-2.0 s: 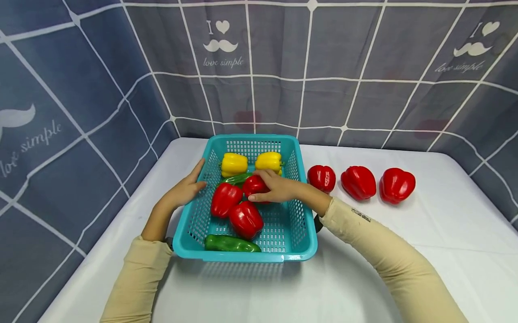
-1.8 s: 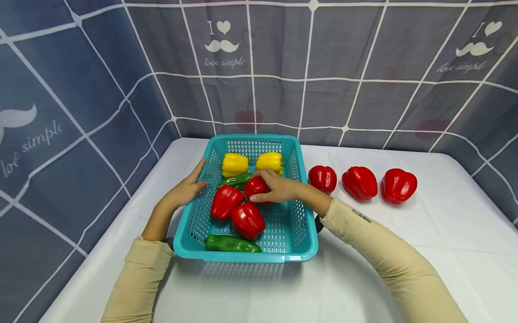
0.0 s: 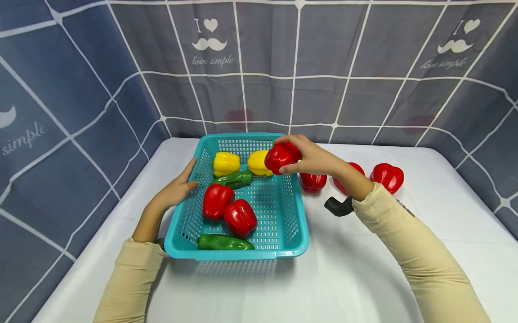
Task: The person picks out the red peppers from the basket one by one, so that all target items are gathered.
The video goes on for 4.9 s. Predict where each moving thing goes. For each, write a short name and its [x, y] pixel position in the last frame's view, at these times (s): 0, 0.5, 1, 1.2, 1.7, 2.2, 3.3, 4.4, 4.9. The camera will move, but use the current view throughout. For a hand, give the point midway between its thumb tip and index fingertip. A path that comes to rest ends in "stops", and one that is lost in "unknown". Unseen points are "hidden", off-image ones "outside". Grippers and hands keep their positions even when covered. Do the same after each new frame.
red bell pepper: [282, 158] [311, 173] [324, 202] [321, 208] [317, 209] stops
right hand: [277, 157] [306, 173] [323, 205] [320, 212] [314, 213] [317, 195] [243, 207] [239, 220] [243, 221]

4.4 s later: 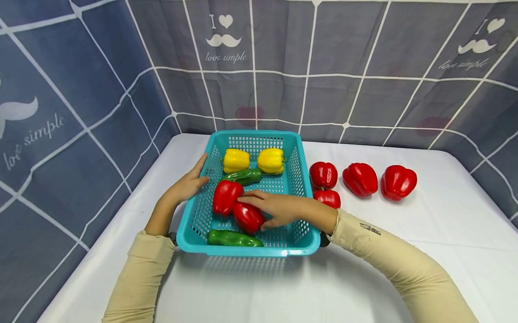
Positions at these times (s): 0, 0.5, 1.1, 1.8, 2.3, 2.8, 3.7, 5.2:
red bell pepper: [248, 216] [252, 218] [267, 202] [319, 176] [356, 187] [367, 205] [363, 209] [363, 209]
right hand: [248, 217] [252, 219] [268, 202] [322, 177] [359, 189] [372, 206] [364, 199] [225, 195]

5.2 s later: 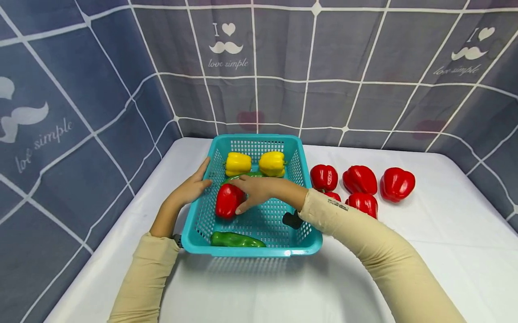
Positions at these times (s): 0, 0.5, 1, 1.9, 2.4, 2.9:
red bell pepper: [229, 200] [225, 205] [224, 206] [277, 169] [329, 168] [386, 187]
right hand: [228, 197] [221, 206] [220, 206] [274, 170] [331, 168] [388, 188]

